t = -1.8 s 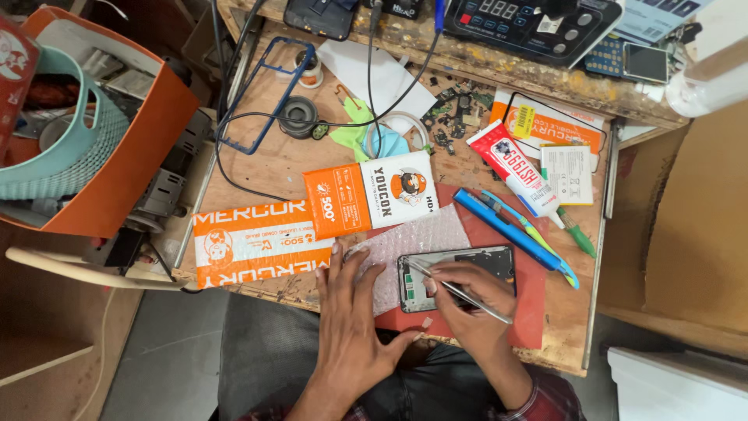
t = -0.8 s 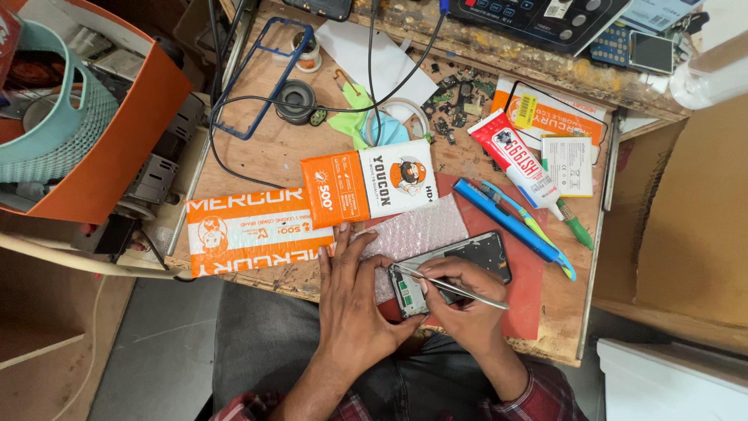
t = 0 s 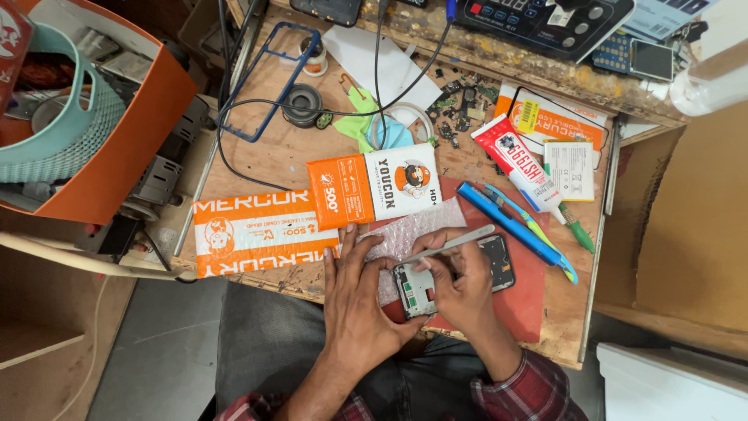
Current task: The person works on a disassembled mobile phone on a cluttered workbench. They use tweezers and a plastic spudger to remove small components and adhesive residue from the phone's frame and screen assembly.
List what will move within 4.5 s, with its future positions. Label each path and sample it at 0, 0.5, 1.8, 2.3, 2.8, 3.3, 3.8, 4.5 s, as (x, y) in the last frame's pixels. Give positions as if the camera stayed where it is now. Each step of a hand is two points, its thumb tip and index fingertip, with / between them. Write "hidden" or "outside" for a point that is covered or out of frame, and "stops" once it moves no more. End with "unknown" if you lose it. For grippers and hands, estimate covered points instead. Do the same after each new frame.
disassembled phone frame: (453, 276) (454, 275) (469, 275) (455, 279) (453, 279) (452, 281) (445, 285) (446, 283)
metal tweezers: (450, 244) (463, 266) (432, 267) (489, 281) (489, 279) (469, 267) (470, 254) (526, 231)
right hand: (423, 256)/(433, 242) (433, 269)/(443, 259) (409, 268)/(425, 261) (456, 260)/(471, 263) (458, 260)/(470, 263) (451, 264)/(449, 258) (462, 253)/(458, 250) (501, 233)/(509, 230)

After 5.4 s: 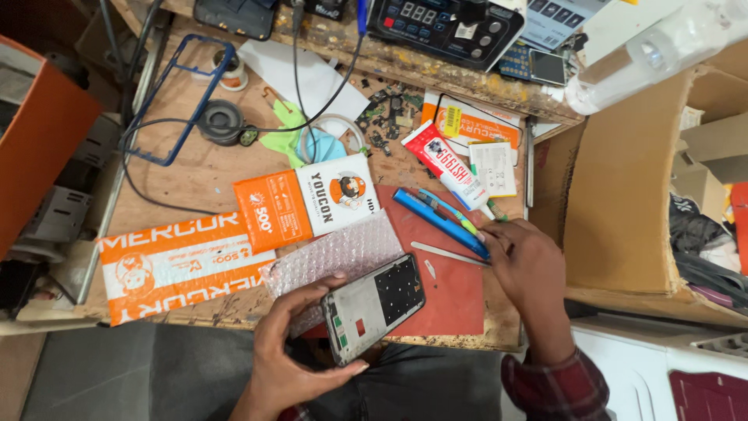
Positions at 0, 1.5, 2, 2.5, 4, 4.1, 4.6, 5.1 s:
blue and green toothbrush: (469, 226) (377, 299) (384, 305) (389, 294) (382, 285) (417, 281) (478, 280) (456, 229)
left hand: (361, 360)/(325, 288) (359, 347)/(296, 262) (358, 342)/(298, 266) (356, 344)/(299, 270) (358, 341)/(305, 273) (355, 340)/(302, 272) (350, 344)/(303, 275) (348, 347)/(321, 271)
right hand: (486, 235)/(489, 230) (419, 296)/(403, 285) (418, 311)/(407, 299) (425, 296)/(408, 287) (413, 282)/(400, 274) (432, 275)/(421, 269) (504, 281)/(496, 268) (467, 245)/(465, 228)

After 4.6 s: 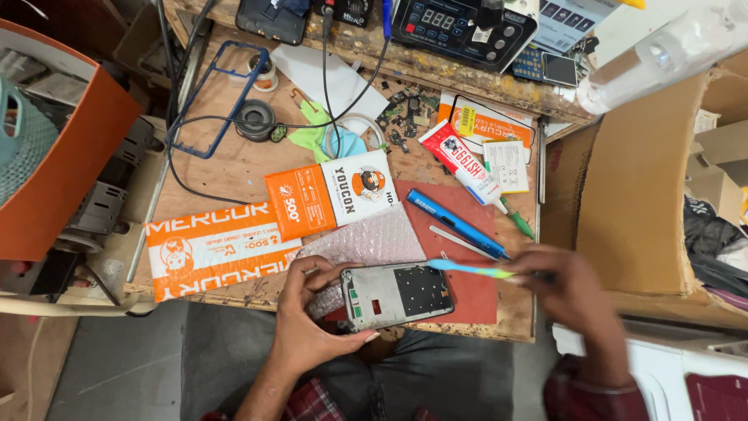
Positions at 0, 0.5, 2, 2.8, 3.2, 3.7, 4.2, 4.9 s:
metal tweezers: (465, 243) (465, 243) (416, 242) (413, 243) (410, 245) (496, 242) (467, 211) (468, 213)
blue and green toothbrush: (493, 272) (472, 221) (478, 208) (478, 208) (478, 208) (478, 208) (478, 208) (433, 256)
left hand: (372, 331)/(328, 265) (370, 334)/(344, 263) (374, 333)/(328, 251) (374, 328)/(325, 254) (376, 329)/(328, 256) (374, 332)/(328, 259) (373, 335)/(337, 252) (373, 335)/(338, 248)
right hand: (518, 277)/(510, 265) (483, 240)/(481, 223) (395, 257)/(418, 234) (393, 255)/(416, 236) (389, 256)/(412, 239) (472, 251)/(490, 230) (488, 216)/(487, 204) (461, 266)/(439, 243)

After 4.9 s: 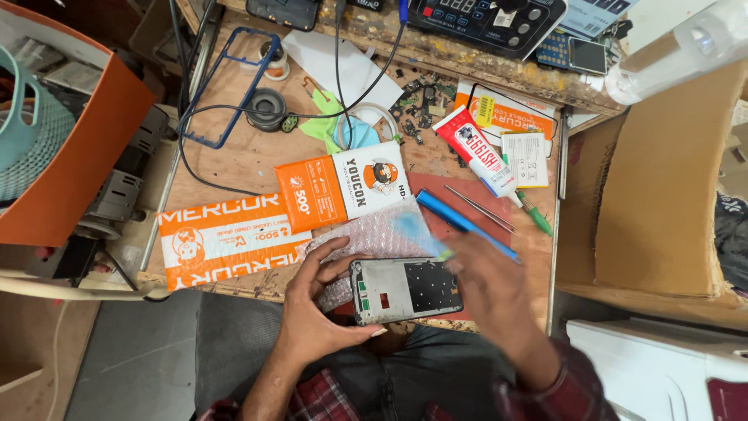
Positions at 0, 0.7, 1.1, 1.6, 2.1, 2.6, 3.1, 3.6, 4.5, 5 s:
blue and green toothbrush: (443, 251) (390, 279) (386, 281) (417, 273) (461, 269) (485, 263) (482, 267) (488, 264) (442, 268) (504, 267)
left hand: (380, 329)/(346, 241) (380, 327)/(340, 244) (383, 328)/(341, 247) (380, 325)/(338, 253) (381, 324)/(345, 256) (382, 324)/(352, 258) (383, 327)/(352, 268) (384, 325)/(351, 268) (385, 327)/(351, 272) (389, 336)/(358, 276)
right hand: (471, 262)/(449, 238) (436, 294)/(390, 273) (428, 295)/(388, 274) (453, 296)/(410, 272) (488, 295)/(454, 263) (501, 297)/(472, 261) (502, 297)/(470, 267) (507, 295)/(480, 264) (474, 286)/(436, 262) (526, 293)/(496, 259)

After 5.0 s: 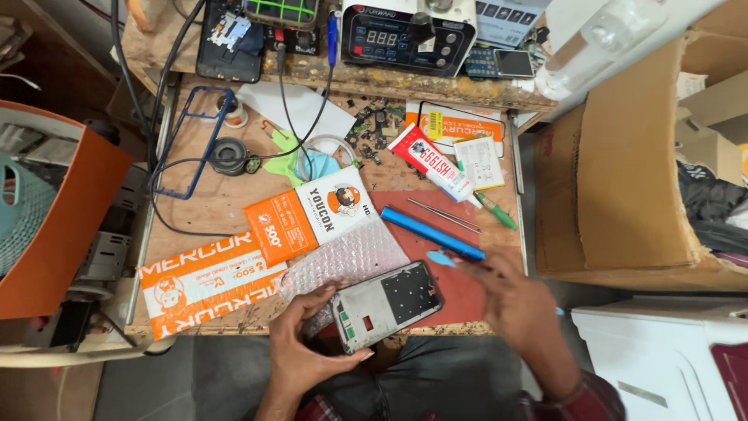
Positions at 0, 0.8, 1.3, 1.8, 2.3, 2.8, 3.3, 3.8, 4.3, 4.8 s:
disassembled phone frame: (387, 306) (479, 284) (489, 294) (497, 298) (491, 282) (468, 289) (426, 303) (376, 282) (374, 282) (370, 288)
blue and green toothbrush: (462, 267) (509, 327) (529, 318) (545, 318) (536, 300) (505, 301) (464, 280) (412, 238) (358, 268) (362, 249)
bubble wrap sheet: (345, 261) (340, 263) (328, 205) (301, 195) (293, 195) stops
left hand: (367, 349)/(331, 296) (338, 320)/(318, 305) (275, 242)/(268, 242) (267, 223)/(274, 225) (369, 306)/(348, 262) (397, 340)/(389, 327) (256, 296)/(222, 265) (369, 268)/(367, 225) (370, 273)/(370, 235) (372, 268)/(367, 227)
right hand: (493, 289)/(459, 260) (492, 300)/(507, 284) (501, 300)/(522, 293) (511, 303)/(527, 291) (506, 289)/(526, 271) (485, 297)/(499, 286) (442, 293)/(445, 260) (413, 248)/(402, 227) (378, 270)/(358, 253) (382, 272)/(354, 259)

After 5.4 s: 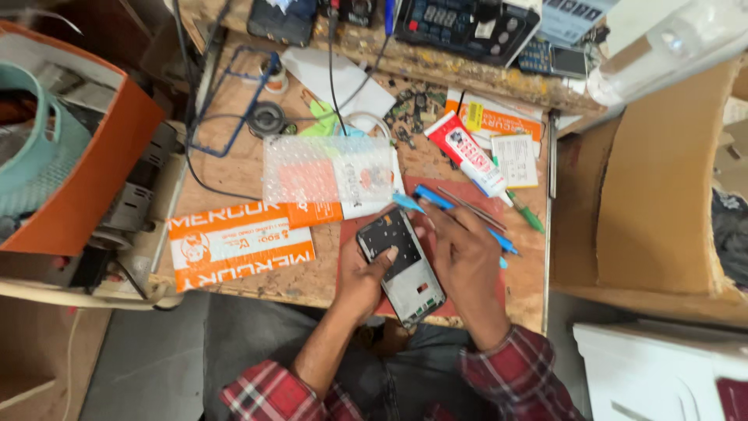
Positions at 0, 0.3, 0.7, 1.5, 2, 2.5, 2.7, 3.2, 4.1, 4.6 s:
disassembled phone frame: (401, 267) (402, 271) (397, 272) (395, 268) (398, 269) (398, 270) (397, 272) (388, 282) (419, 377) (422, 380)
blue and green toothbrush: (421, 212) (419, 221) (409, 230) (438, 289) (449, 326) (453, 310) (444, 306) (488, 292) (421, 262) (421, 262)
left hand: (397, 253)/(394, 213) (398, 256)/(395, 215) (397, 253)/(392, 209) (390, 254)/(385, 206) (394, 258)/(392, 208) (395, 259)/(393, 211) (397, 257)/(392, 211) (356, 241)/(376, 206) (310, 312)/(409, 292) (310, 315)/(403, 294)
right hand: (438, 231)/(425, 207) (432, 238)/(419, 219) (422, 249)/(417, 230) (447, 308)/(442, 286) (451, 365)/(442, 345) (455, 341)/(445, 325) (437, 346)/(429, 325) (474, 300)/(474, 266) (341, 309)/(464, 284) (361, 322)/(459, 290)

